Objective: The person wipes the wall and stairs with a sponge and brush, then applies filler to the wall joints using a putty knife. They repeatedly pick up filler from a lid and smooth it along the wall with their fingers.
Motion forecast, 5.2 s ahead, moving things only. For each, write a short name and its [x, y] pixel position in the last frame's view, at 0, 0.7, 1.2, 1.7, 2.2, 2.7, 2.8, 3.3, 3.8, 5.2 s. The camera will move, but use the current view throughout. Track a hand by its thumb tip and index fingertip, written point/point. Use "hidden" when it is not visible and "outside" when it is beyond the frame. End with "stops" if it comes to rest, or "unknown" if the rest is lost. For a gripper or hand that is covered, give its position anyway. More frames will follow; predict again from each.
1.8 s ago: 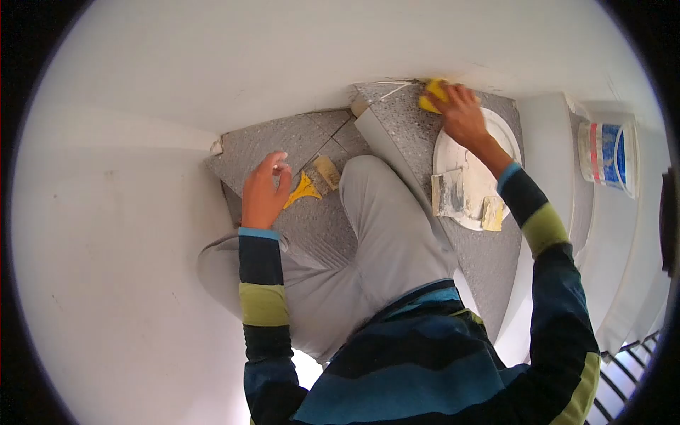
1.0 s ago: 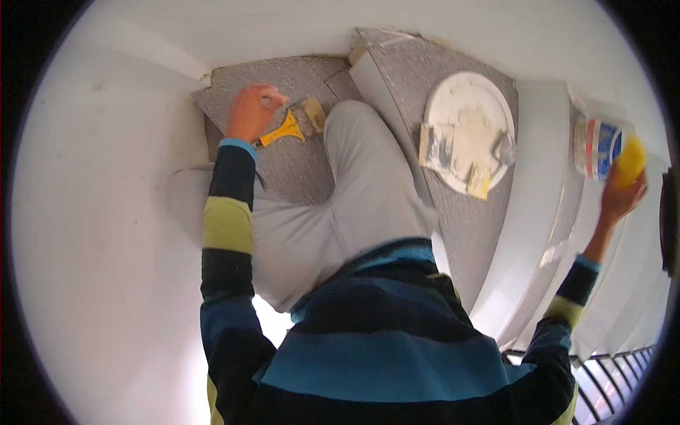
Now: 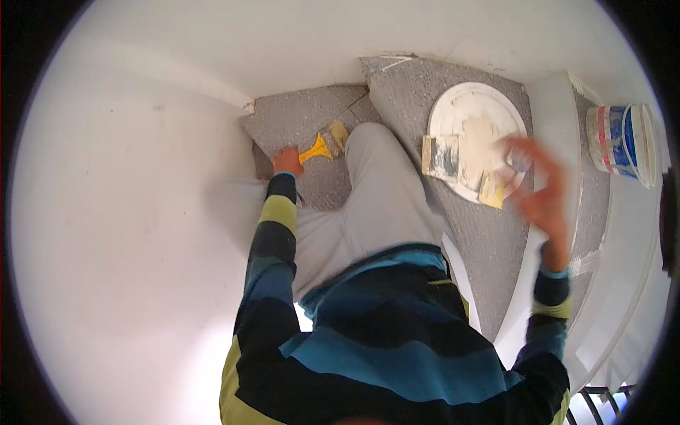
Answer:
yellow-handled paintbrush: [322, 147] [325, 129] [418, 94] [436, 81] [428, 82] [428, 85] [424, 84] [425, 86] [434, 90] [442, 91]
left hand: [298, 161]/[295, 147] [300, 150]/[298, 136] [360, 105]/[354, 90] [368, 68]/[365, 76] [367, 68]/[366, 74] [368, 68]/[366, 75] [367, 67]/[365, 74] [369, 68]/[365, 74] [371, 69]/[365, 75] [390, 77]/[387, 66]
right hand: [531, 168]/[532, 145] [350, 133]/[357, 105] [415, 107]/[422, 87] [426, 101]/[435, 84] [420, 99]/[422, 81] [423, 102]/[424, 84] [421, 101]/[421, 81] [423, 103]/[420, 84] [434, 107]/[434, 89] [441, 105]/[437, 86]

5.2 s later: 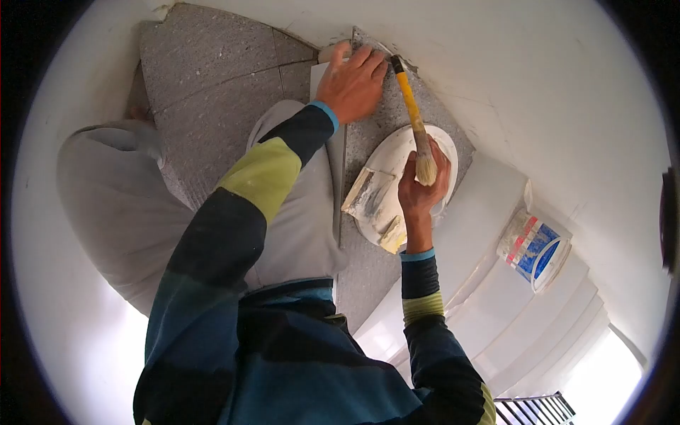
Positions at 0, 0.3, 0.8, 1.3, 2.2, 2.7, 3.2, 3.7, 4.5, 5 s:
yellow-handled paintbrush: [418, 127] [418, 130] [420, 135] [416, 133] [410, 135] [416, 131] [409, 120] [397, 108] stops
left hand: [375, 75]/[382, 60] [373, 75]/[383, 58] [375, 75]/[383, 59] [375, 77]/[383, 60] [377, 81]/[389, 58] [372, 74]/[378, 47] [360, 44]/[353, 42] [366, 47]/[352, 50] stops
right hand: [414, 151]/[432, 137] [417, 153]/[434, 141] [416, 158]/[433, 146] [412, 167]/[428, 146] [397, 168]/[426, 150] [401, 168]/[429, 149] [395, 155]/[424, 137] [388, 150]/[410, 124] [401, 143]/[412, 118] [400, 144]/[413, 121]

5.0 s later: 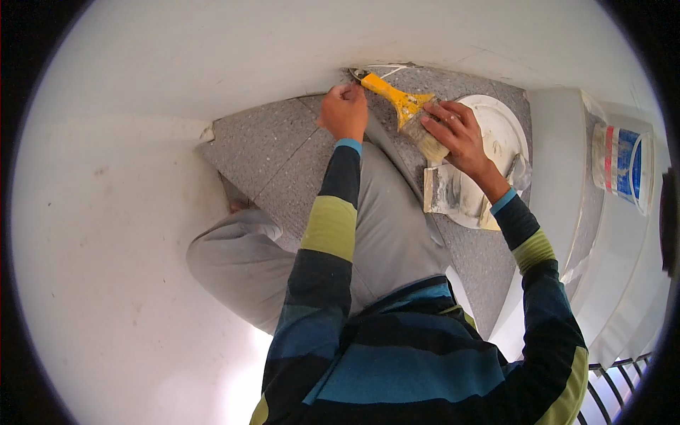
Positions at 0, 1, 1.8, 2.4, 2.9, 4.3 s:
yellow-handled paintbrush: [408, 106] [422, 106] [431, 107] [438, 111] stops
left hand: [358, 83]/[351, 88] [386, 101]/[367, 80] [384, 99]/[369, 77] [384, 102]/[370, 77] stops
right hand: [435, 136]/[424, 115] [445, 134]/[438, 113] [454, 135]/[445, 112] [454, 138]/[451, 114] stops

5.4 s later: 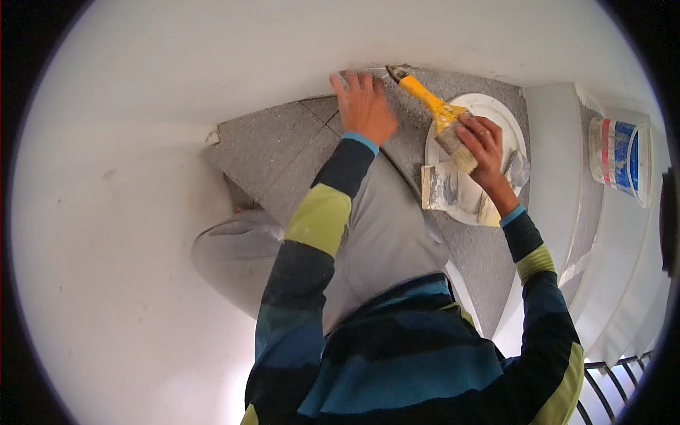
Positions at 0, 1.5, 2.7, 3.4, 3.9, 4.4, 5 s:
yellow-handled paintbrush: [445, 115] [296, 172] stops
left hand: [383, 108]/[377, 77] [341, 74]/[338, 84] [343, 71]/[344, 83] [343, 74]/[345, 85] [324, 81]/[321, 93] [313, 172]/[309, 160] [256, 209]/[246, 200]
right hand: [458, 150]/[459, 127] [380, 91]/[374, 73] [385, 94]/[374, 74] [384, 93]/[374, 71] [419, 92]/[412, 72] [625, 169]/[633, 161] [637, 154]/[634, 152]

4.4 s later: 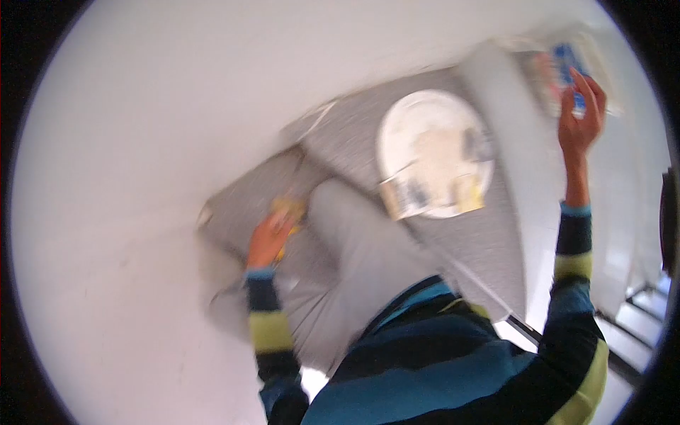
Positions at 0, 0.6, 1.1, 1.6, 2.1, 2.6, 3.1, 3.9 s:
left hand: [288, 221]/[283, 212] [255, 266]/[246, 260] [252, 264]/[243, 257] [251, 263]/[244, 255] [377, 153]/[363, 138] [398, 165]/[384, 146] [264, 244]/[258, 234] [265, 248]/[256, 238]
right hand: [566, 84]/[568, 70] [586, 64]/[583, 64] [588, 66]/[586, 65] [591, 70]/[588, 69] [590, 68]/[586, 66] [588, 61]/[585, 59] unknown

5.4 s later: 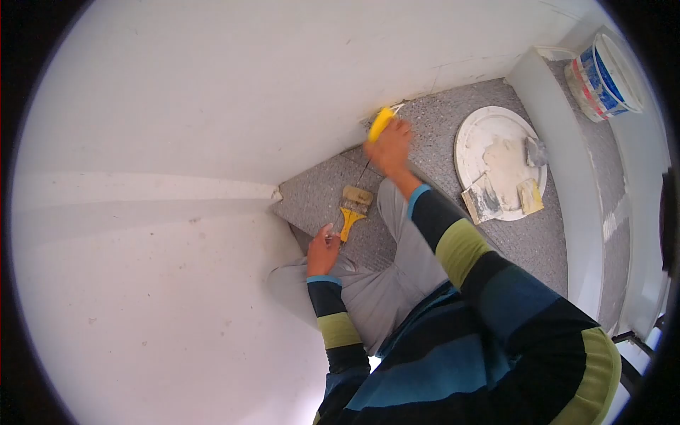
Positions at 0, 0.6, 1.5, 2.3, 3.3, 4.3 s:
yellow sponge: [381, 124] [399, 130] hidden hidden hidden hidden
wide metal putty knife: [481, 200] [481, 200] [481, 200] [481, 200] [466, 189] [473, 186]
small yellow scraper: [529, 197] [529, 197] [529, 197] [530, 198] [502, 133] [522, 201]
left hand: [337, 233]/[330, 224] [335, 235]/[328, 225] [315, 299]/[290, 309] [473, 201]/[451, 189] [455, 189]/[455, 183] [465, 188]/[461, 176]
right hand: [370, 140]/[392, 117] [411, 140]/[417, 116] [541, 214]/[540, 204] [543, 199]/[550, 189] [510, 130]/[502, 119] [525, 202]/[526, 201]

